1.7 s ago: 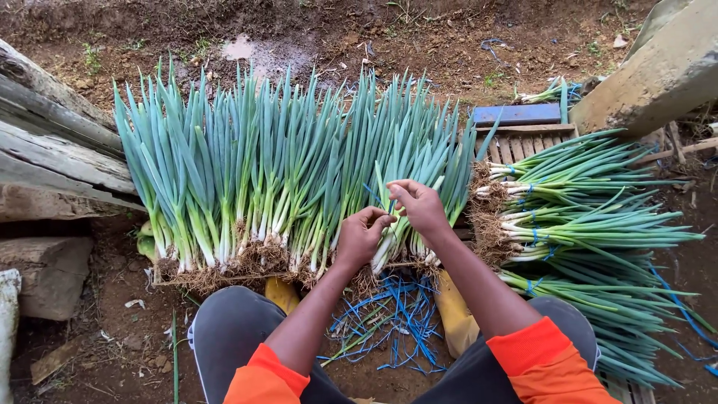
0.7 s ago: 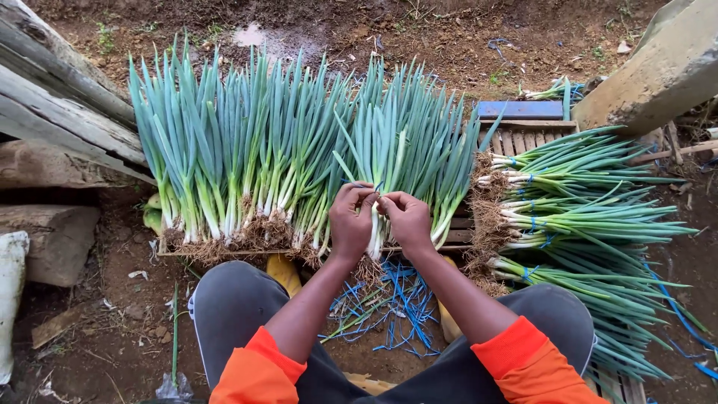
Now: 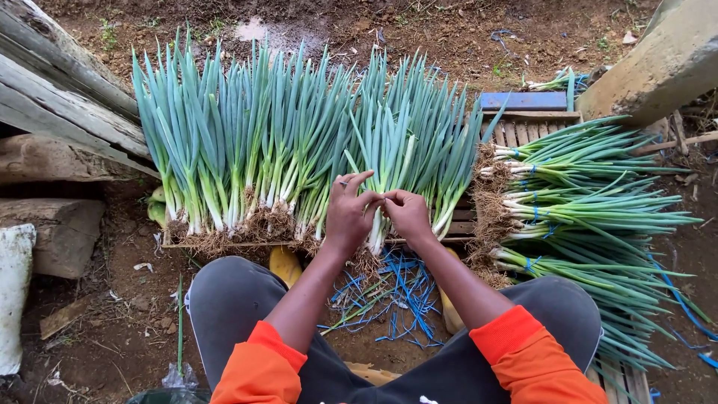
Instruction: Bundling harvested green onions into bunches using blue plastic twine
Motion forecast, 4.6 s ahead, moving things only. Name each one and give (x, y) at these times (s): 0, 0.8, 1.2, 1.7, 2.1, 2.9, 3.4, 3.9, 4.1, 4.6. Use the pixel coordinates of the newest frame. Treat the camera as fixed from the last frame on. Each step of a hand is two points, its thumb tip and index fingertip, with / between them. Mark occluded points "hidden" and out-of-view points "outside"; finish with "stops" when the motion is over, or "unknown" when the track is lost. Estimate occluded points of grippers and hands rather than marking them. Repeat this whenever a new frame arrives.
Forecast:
bunch of green onions: (384, 163) (384, 165) (386, 167) (397, 186) (430, 203) (434, 196) (435, 171) (445, 142) (441, 139) (454, 161)
left hand: (384, 198)/(380, 199) (377, 197)/(372, 194) (378, 206)/(377, 205) (365, 224)/(366, 222) (350, 248)/(357, 251) (355, 260)/(361, 263) (378, 265)/(376, 279) (365, 276)/(367, 286) (367, 277)/(369, 282) (358, 240)/(368, 241)
right hand: (383, 201)/(378, 199) (379, 212)/(379, 202) (385, 210)/(382, 202) (401, 229)/(403, 223) (402, 265)/(418, 268) (396, 255)/(413, 252) (403, 233)/(423, 218) (424, 181)/(436, 171) (422, 180)/(445, 169) (414, 213)/(418, 204)

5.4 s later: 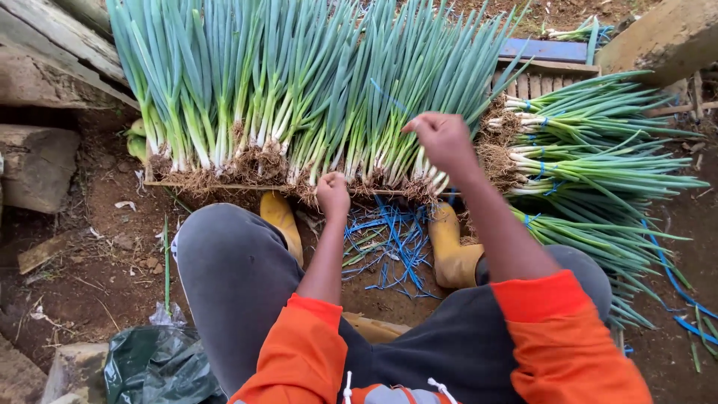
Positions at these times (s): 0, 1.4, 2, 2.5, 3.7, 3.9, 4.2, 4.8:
bunch of green onions: (357, 107) (370, 100) (367, 94) (403, 56) outside outside outside outside
piece of blue plastic twine: (395, 103) (469, 55) (458, 63) (444, 115) (445, 53) (412, 56) (405, 38) (417, 67)
left hand: (339, 178)/(340, 176) (366, 167)/(350, 163) (377, 165)/(367, 164) (430, 149)/(427, 149) (407, 84)/(398, 66) (411, 72)/(401, 54) (405, 80)/(396, 60) (404, 98)/(395, 70)
right hand: (413, 128)/(404, 134) (492, 81)/(478, 87) (480, 92)/(468, 94) (418, 127)/(428, 121) (424, 50)/(431, 30) (415, 35)/(417, 24) (417, 44)/(413, 38) (422, 66)/(423, 58)

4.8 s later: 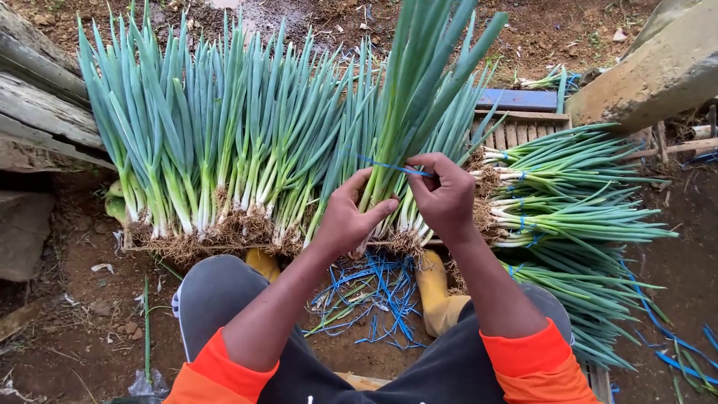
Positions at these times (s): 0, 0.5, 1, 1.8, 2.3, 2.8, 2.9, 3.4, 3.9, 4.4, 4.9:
bunch of green onions: (404, 121) (416, 134) (394, 132) (408, 132) (412, 134) (378, 131) (362, 131) (351, 132) (406, 137) (287, 129) (221, 120)
piece of blue plastic twine: (402, 169) (435, 149) (390, 175) (374, 198) (416, 165) (471, 142) (450, 139) (392, 179) (384, 177) (377, 176) (374, 188)
left hand: (390, 202)/(381, 171) (385, 211)/(382, 181) (379, 186)/(391, 175) (376, 190)/(389, 179) (384, 199)/(388, 183) (379, 194)/(366, 168) (377, 189)/(357, 170) (378, 180)/(366, 171) (394, 200)/(391, 193) (331, 156)/(317, 160) (266, 147)/(264, 157)
right hand: (407, 168)/(407, 162) (452, 154)/(451, 149) (399, 177)/(398, 168) (393, 188)/(391, 187) (431, 163)/(430, 159) (459, 142)/(458, 136) (445, 146)/(441, 140) (405, 186)/(400, 190) (378, 182)/(370, 190) (385, 195)/(395, 199) (344, 223)/(343, 232)

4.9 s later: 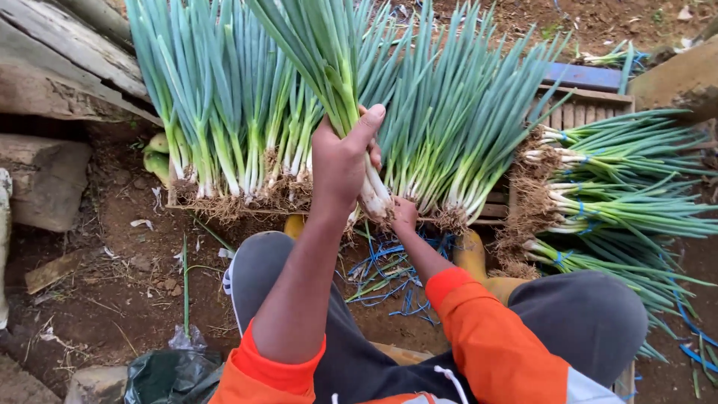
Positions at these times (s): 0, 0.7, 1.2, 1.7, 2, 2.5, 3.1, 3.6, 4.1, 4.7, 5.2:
bunch of green onions: (331, 73) (352, 73) (432, 74) (402, 72) (413, 66) (421, 83) (425, 90) (460, 103) (466, 103) stops
piece of blue plastic twine: (442, 162) (434, 179) (473, 163) (452, 153) (450, 151) (446, 163) (471, 154) (457, 175) (467, 178) hidden hidden
left hand: (380, 109)/(368, 119) (399, 99)/(388, 116) (468, 139)/(446, 149) (475, 141)/(458, 136) (472, 134)/(467, 132) (467, 139)/(458, 142) (469, 160)/(459, 139) (479, 181)/(474, 185) (486, 180)/(470, 181) (479, 186)/(444, 198) (475, 184)/(438, 196)
right hand: (391, 196)/(389, 205) (425, 186)/(418, 190) (464, 175)/(448, 164) (442, 180)/(437, 167) (452, 179)/(443, 168) (443, 191)/(439, 177) (500, 163)/(481, 169) (471, 180)/(459, 185) (461, 178)/(460, 203) (461, 186)/(462, 209) (465, 187)/(461, 207)

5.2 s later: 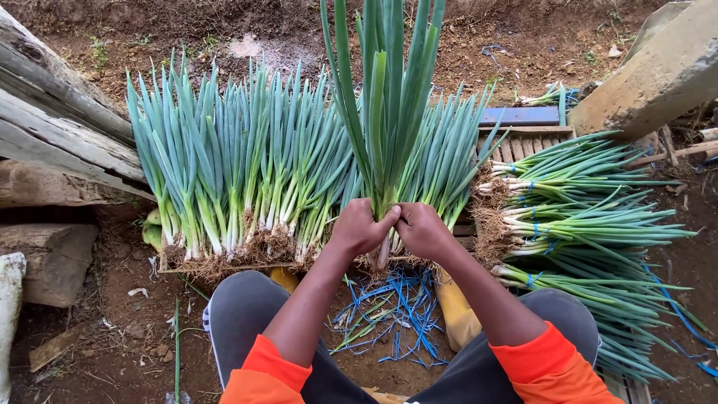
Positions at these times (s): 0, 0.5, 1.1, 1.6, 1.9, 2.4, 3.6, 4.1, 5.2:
bunch of green onions: (384, 151) (363, 145) (299, 151) (304, 148) (334, 149) (366, 148) (386, 157) (376, 180) (382, 193)
piece of blue plastic twine: hidden (396, 208) (379, 193) (367, 193) (371, 192) (392, 203) (388, 219) (383, 225) (399, 233)
left hand: (398, 213)/(375, 228) (402, 199)/(391, 222) (375, 172)/(392, 190) (360, 167)/(386, 184) (373, 168)/(394, 196) (404, 194)/(397, 217) (387, 195)/(373, 196) (381, 215)/(374, 224) (400, 243)/(399, 232)
right hand: (394, 217)/(396, 235) (397, 208)/(392, 212) (380, 219)/(375, 208) (368, 234)/(358, 222) (396, 250)/(391, 244) (394, 206)/(388, 204) (391, 220)/(382, 220) (390, 234)/(383, 240) (405, 239)/(404, 245)

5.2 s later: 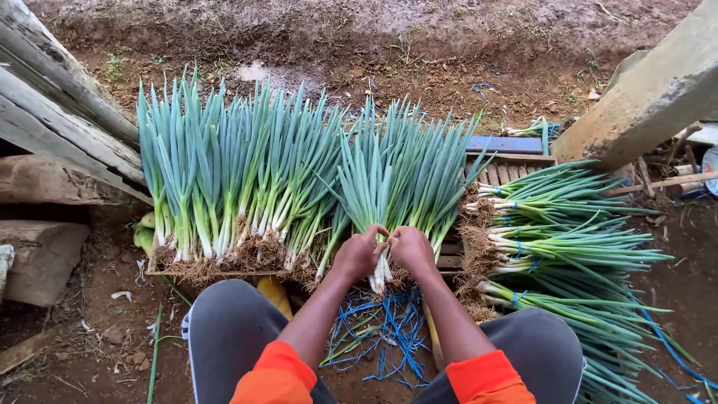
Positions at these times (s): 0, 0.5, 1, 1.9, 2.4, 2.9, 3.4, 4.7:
piece of blue plastic twine: (385, 239) (383, 237) (378, 238) hidden hidden (378, 240) (374, 249) (378, 242)
left hand: (385, 249)/(385, 238) (386, 245)/(388, 244) (381, 232)/(380, 234) (381, 236)/(377, 219) (381, 233)/(379, 219) (373, 245)/(376, 239) (375, 252)/(371, 251) (374, 252)/(370, 252)
right hand: (391, 246)/(390, 252) (386, 236)/(386, 237) (379, 244)/(374, 239) (375, 247)/(370, 247) (369, 252)/(367, 254) (373, 248)/(370, 250) (375, 248)/(372, 251) (374, 244)/(373, 245)

